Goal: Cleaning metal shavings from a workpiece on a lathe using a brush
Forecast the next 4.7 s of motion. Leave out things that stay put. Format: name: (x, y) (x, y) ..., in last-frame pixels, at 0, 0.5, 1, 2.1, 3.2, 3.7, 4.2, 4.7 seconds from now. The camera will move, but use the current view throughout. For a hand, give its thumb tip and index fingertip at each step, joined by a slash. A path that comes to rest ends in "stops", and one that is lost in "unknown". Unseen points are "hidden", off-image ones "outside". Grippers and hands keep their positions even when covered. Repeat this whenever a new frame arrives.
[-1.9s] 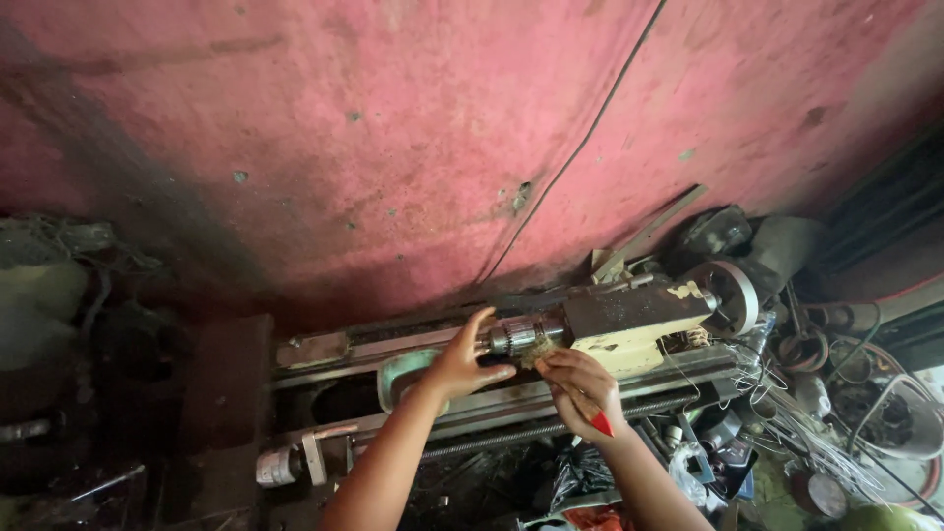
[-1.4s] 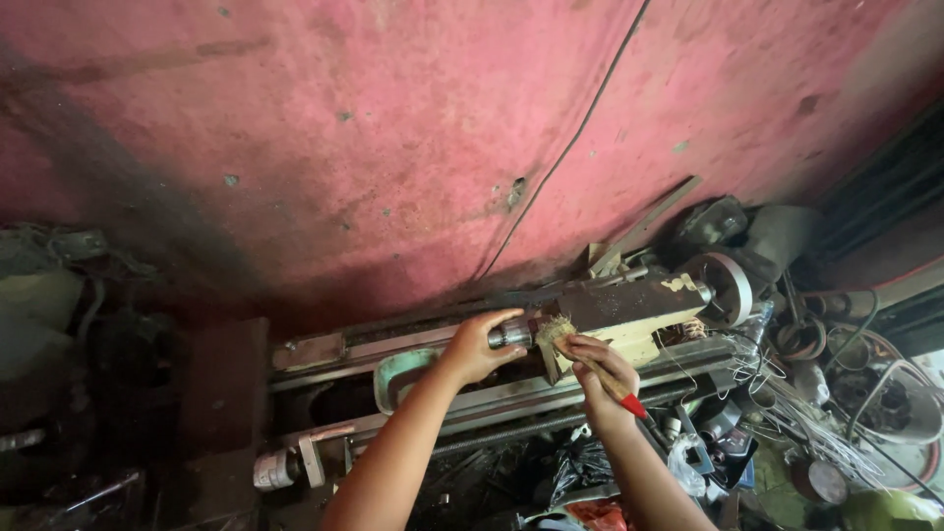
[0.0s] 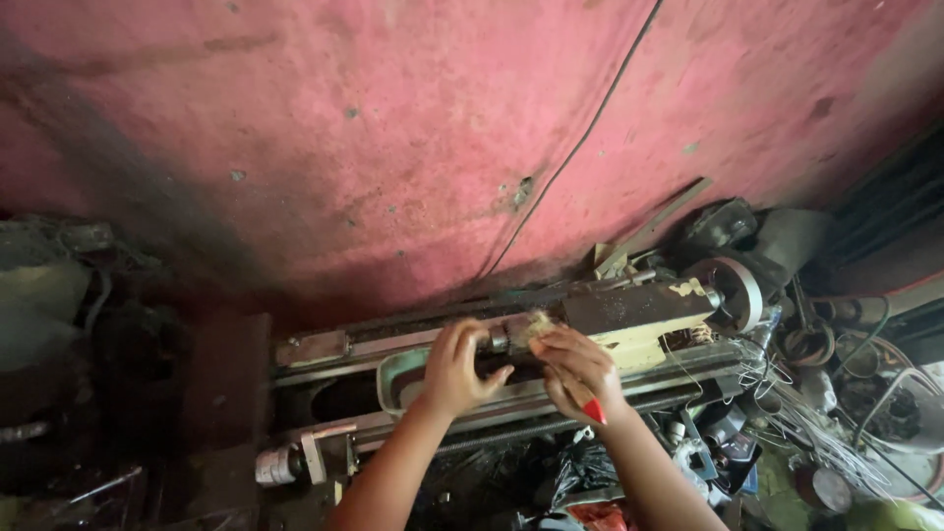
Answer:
wooden brush with red tip: (568, 373) (583, 383) (576, 393) (582, 326) stops
left hand: (508, 367)/(487, 333) (530, 368)/(515, 316) (514, 374)/(501, 309) (530, 359)/(510, 332) (527, 360)/(510, 329) stops
right hand: (547, 373)/(539, 362) (564, 373)/(555, 368) (558, 382)/(552, 372) (565, 331)/(556, 332) (564, 334)/(554, 340) (559, 331)/(549, 329) (562, 324)/(554, 323) (559, 327)/(547, 331)

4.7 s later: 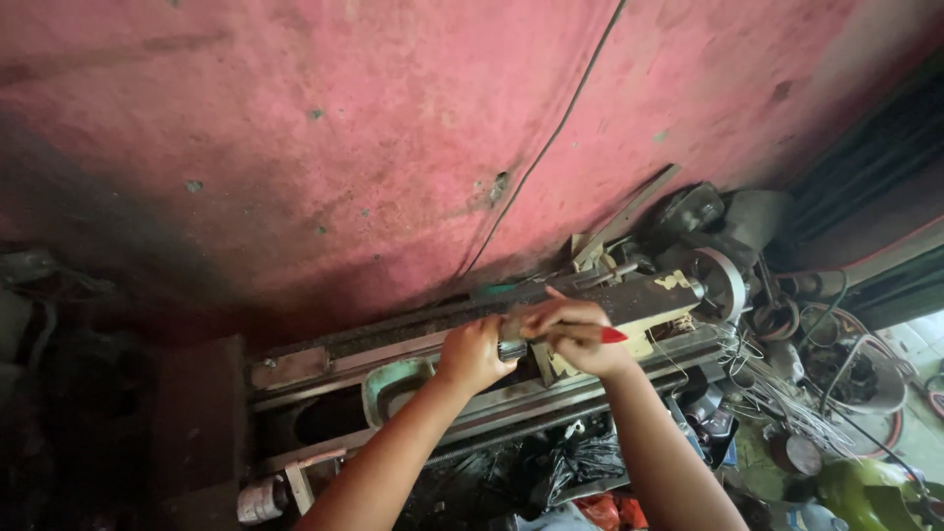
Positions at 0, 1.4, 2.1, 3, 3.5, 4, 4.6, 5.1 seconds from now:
wooden brush with red tip: (568, 330) (563, 343) (577, 340) (545, 354) (540, 369) (556, 386) stops
left hand: (518, 362)/(500, 328) (521, 366)/(505, 325) (515, 366)/(503, 329) (515, 370)/(505, 327) (512, 367)/(503, 327) (519, 374)/(509, 327) (523, 394)/(509, 323) (516, 387)/(513, 322)
right hand: (550, 333)/(539, 338) (548, 350)/(540, 353) (557, 343)/(556, 355) (521, 364)/(520, 350) (522, 373)/(519, 369) (541, 390)/(532, 393) (535, 393)/(531, 400) (538, 390)/(529, 392)

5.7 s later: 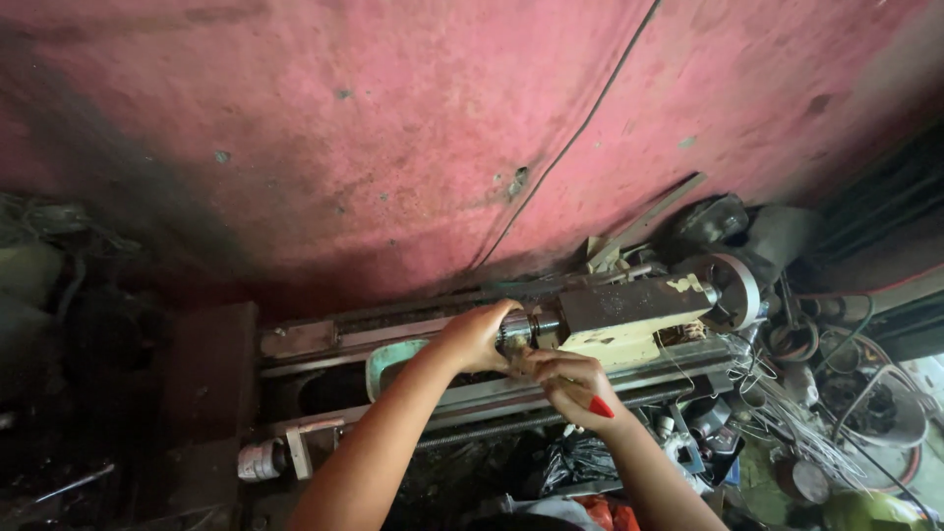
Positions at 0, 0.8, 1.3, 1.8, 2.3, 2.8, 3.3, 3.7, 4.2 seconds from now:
wooden brush with red tip: (561, 385) (573, 379) (571, 384) (570, 368) (570, 357) (570, 368) (569, 364) (564, 367) (548, 367)
left hand: (516, 375)/(521, 310) (519, 368)/(522, 309) (515, 360)/(519, 309) stops
right hand: (549, 381)/(536, 385) (549, 383)/(547, 381) (548, 382)/(545, 381) (547, 367)/(543, 362) (550, 358)/(546, 353) (547, 367)/(542, 361) (546, 362)/(542, 357) (539, 367)/(533, 359) (529, 370)/(522, 359)

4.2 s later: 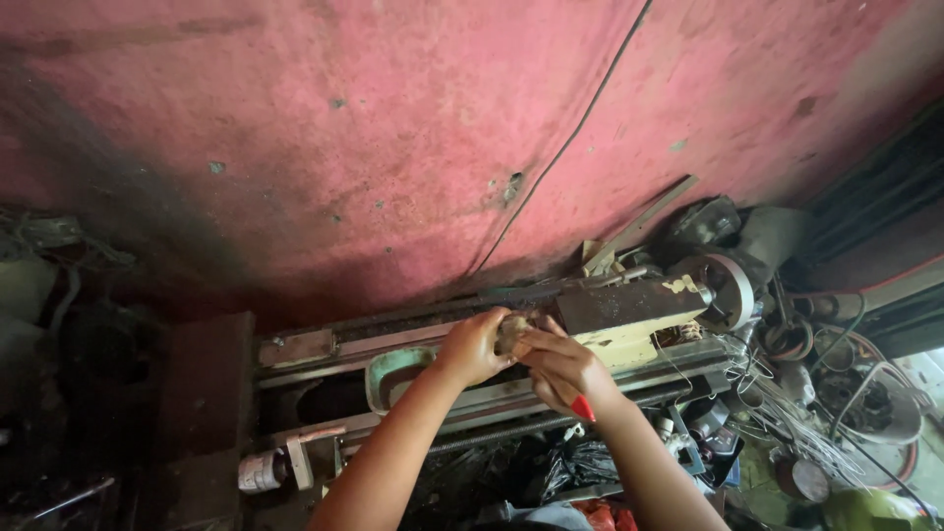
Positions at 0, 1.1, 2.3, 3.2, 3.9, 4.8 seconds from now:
right hand: (529, 374)/(521, 363) (529, 359)/(518, 349) (531, 367)/(526, 359) (521, 351)/(516, 340) (533, 362)/(528, 357) (521, 349)/(511, 335)

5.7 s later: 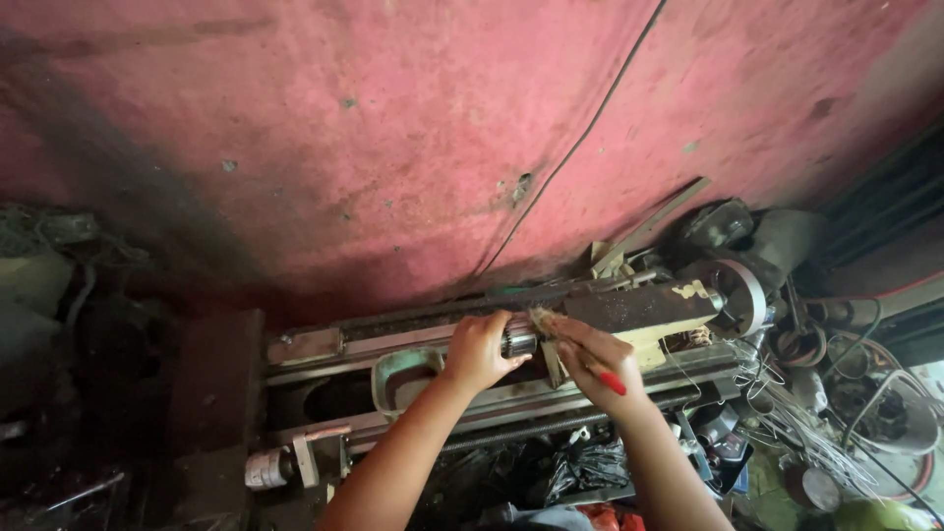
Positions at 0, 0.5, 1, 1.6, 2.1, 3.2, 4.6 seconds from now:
wooden brush with red tip: (577, 351) (581, 347) (579, 340) (587, 329) (582, 328) (590, 334) (589, 338)
right hand: (560, 344)/(554, 329) (561, 340)/(557, 326) (562, 330)/(556, 319) (574, 316)/(575, 301) (558, 320)/(559, 312) (564, 325)/(567, 318) (570, 334)/(563, 325)

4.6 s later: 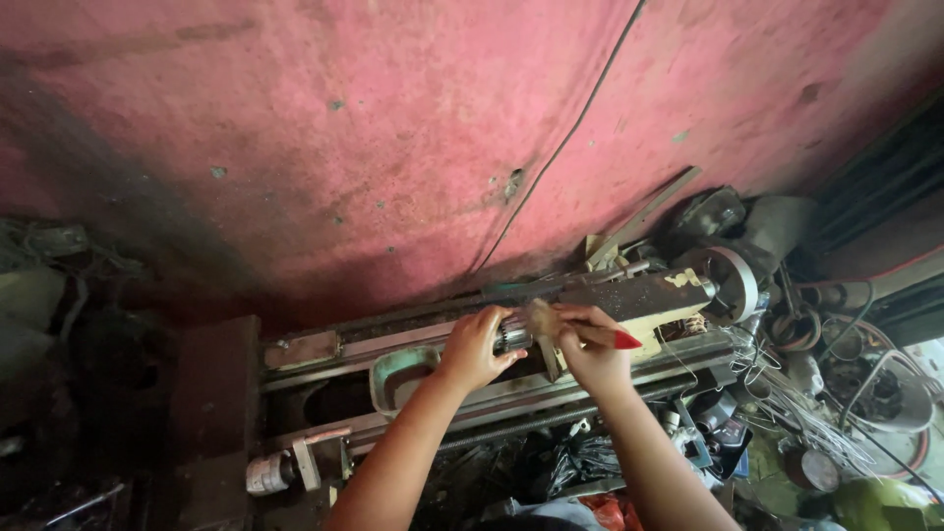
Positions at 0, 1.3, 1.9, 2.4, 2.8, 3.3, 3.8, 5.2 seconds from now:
wooden brush with red tip: (583, 330) (574, 338) (578, 326) (582, 327) (581, 325) (580, 324) (578, 309) (559, 339)
right hand: (564, 327)/(557, 318) (552, 333)/(547, 326) (555, 322)/(553, 316) (558, 323)/(558, 314) (556, 321)/(556, 314) (556, 321)/(558, 310) (555, 303)/(552, 294) (536, 335)/(535, 324)

